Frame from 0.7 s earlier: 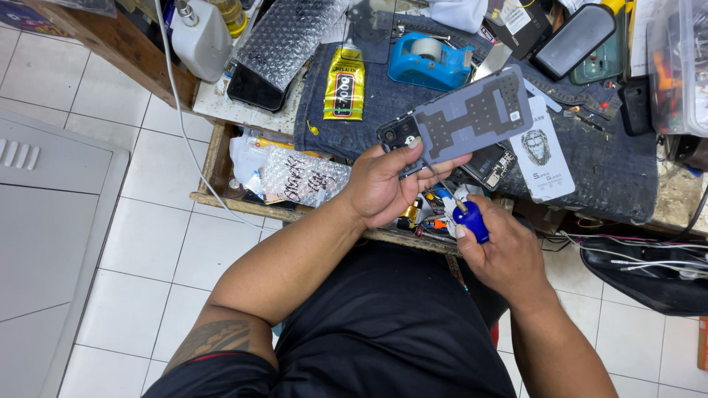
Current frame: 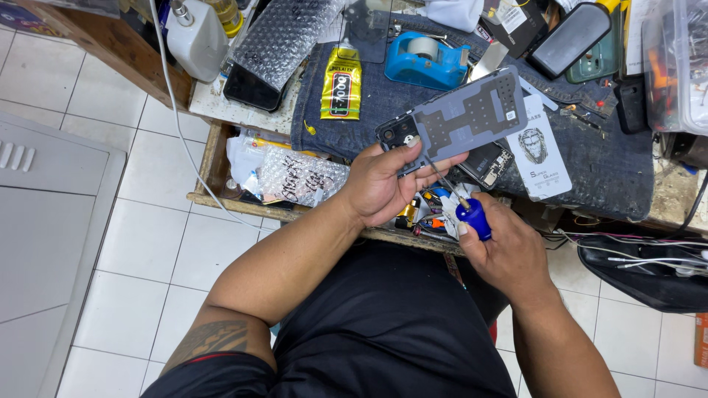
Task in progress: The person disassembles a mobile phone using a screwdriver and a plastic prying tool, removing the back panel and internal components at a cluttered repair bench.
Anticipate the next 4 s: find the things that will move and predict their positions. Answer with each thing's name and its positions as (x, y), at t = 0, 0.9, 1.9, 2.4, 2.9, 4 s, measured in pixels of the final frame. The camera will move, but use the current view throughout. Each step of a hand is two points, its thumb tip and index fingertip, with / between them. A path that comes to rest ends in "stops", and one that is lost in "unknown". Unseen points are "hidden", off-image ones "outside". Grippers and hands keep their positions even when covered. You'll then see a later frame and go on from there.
gray phone back panel: (452, 121) (452, 108) (462, 102) (461, 96) (466, 97) (456, 93)
left hand: (415, 140)/(446, 128) (412, 134)/(448, 122) (418, 133)/(457, 118) (416, 130)/(458, 113) (421, 128)/(461, 111) (409, 119)/(455, 106)
right hand: (462, 224)/(476, 194) (457, 222)/(468, 193) (455, 217)/(463, 189) (456, 214)/(461, 186) (455, 214)/(463, 185) (459, 214)/(470, 185)

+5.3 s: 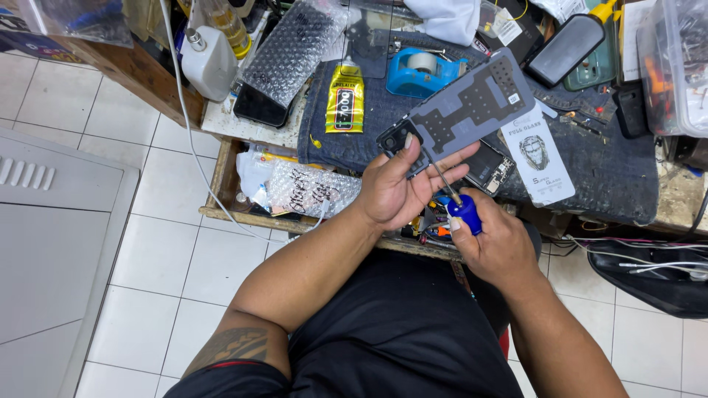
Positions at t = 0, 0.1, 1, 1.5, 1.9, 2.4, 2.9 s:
gray phone back panel: (456, 113) (457, 109) (461, 104) (463, 98) (463, 100) (470, 98) (473, 104)
left hand: (411, 134)/(455, 122) (410, 132)/(456, 120) (410, 131)/(459, 119) (411, 130)/(464, 115) (410, 128)/(461, 114) (414, 128)/(470, 112) (418, 130)/(471, 120)
right hand: (452, 221)/(464, 191) (452, 218)/(463, 188) (450, 211)/(458, 184) (453, 210)/(459, 184) (448, 210)/(453, 185) (455, 209)/(460, 184) (448, 210)/(449, 185)

